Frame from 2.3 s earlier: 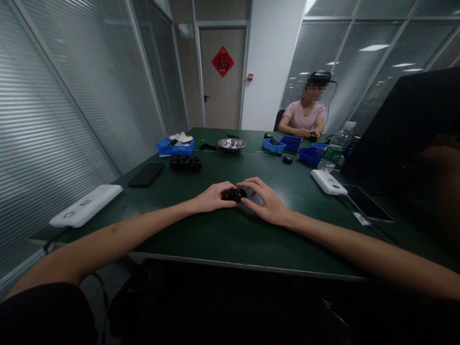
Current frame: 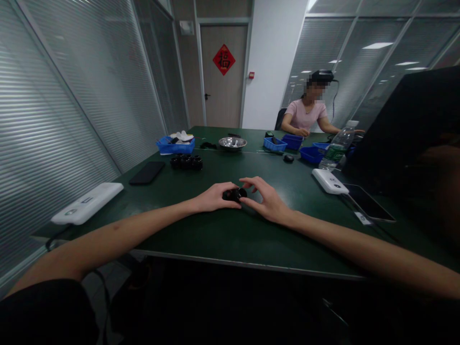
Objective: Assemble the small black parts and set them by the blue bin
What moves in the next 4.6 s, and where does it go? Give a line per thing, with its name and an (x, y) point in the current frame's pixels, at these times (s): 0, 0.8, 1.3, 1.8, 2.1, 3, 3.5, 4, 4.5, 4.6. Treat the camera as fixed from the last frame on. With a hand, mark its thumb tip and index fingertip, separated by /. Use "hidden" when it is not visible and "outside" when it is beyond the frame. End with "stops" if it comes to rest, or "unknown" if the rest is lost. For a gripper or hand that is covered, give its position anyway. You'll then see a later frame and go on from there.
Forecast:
right hand: (244, 200)/(240, 183) (243, 201)/(239, 185) (244, 200)/(239, 185) (244, 202)/(238, 188) (244, 201)/(239, 187) (245, 205)/(240, 194) (243, 205)/(242, 194) (245, 201)/(244, 188) stops

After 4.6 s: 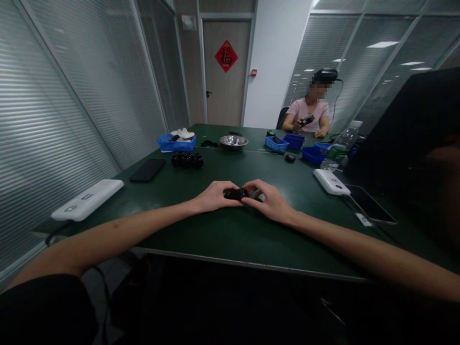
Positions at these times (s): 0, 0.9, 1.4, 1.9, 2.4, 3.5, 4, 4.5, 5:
left hand: (243, 205)/(241, 195) (239, 194)/(240, 185) (236, 196)/(234, 187) (236, 196)/(234, 188) (237, 197)/(236, 188) (238, 199)/(240, 190) (241, 206)/(244, 199) stops
right hand: (245, 201)/(243, 189) (250, 198)/(248, 179) (248, 201)/(245, 185) (248, 201)/(245, 186) (248, 201)/(244, 189) (247, 199)/(241, 181) (246, 200)/(238, 189) stops

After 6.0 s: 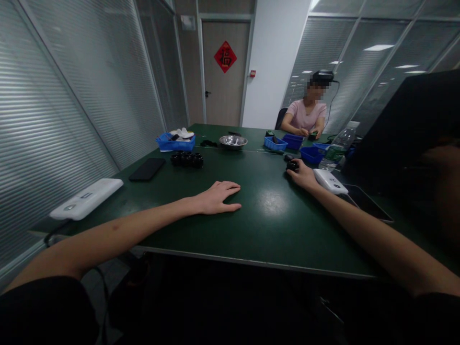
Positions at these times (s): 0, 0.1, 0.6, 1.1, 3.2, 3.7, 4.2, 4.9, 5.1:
black cylindrical housing: (199, 161) (199, 161) (199, 161) (199, 161) (202, 162) (237, 191) (235, 192) (236, 194) (237, 197)
left hand: (241, 206)/(243, 190) (241, 206)/(243, 190) (241, 206)/(244, 190) (236, 195)/(238, 187) (206, 166)/(203, 159) (238, 197)/(241, 188) (238, 204)/(245, 188) (239, 206)/(243, 198) (240, 204)/(244, 198)

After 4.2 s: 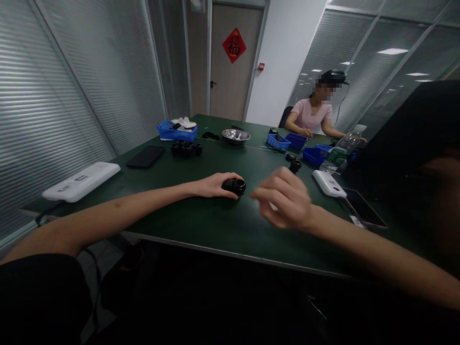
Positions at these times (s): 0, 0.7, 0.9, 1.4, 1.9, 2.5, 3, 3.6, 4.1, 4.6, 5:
left hand: (237, 199)/(245, 184) (238, 201)/(242, 194) (239, 199)/(243, 193) (238, 200)/(241, 194) (237, 200)/(244, 193) stops

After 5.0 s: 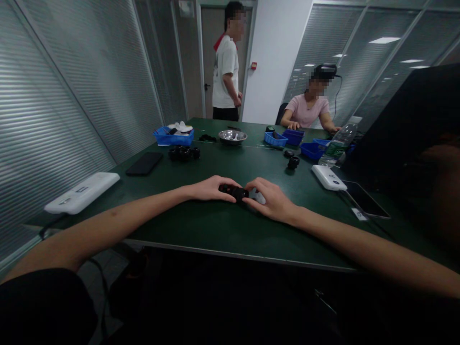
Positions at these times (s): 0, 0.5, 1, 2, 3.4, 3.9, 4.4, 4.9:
right hand: (246, 201)/(246, 193) (245, 204)/(244, 195) (245, 205)/(244, 193) (246, 197)/(245, 187) (244, 198)/(244, 173) (245, 197)/(245, 170) (246, 194)/(246, 172) (252, 189)/(251, 171)

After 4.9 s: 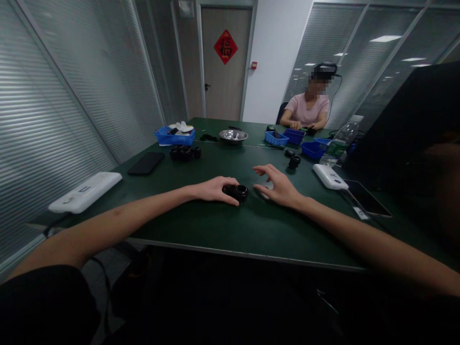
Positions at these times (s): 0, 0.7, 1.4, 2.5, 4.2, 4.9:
right hand: (254, 188)/(252, 170) (252, 189)/(249, 169) (267, 179)/(266, 162) (241, 200)/(235, 183) unknown

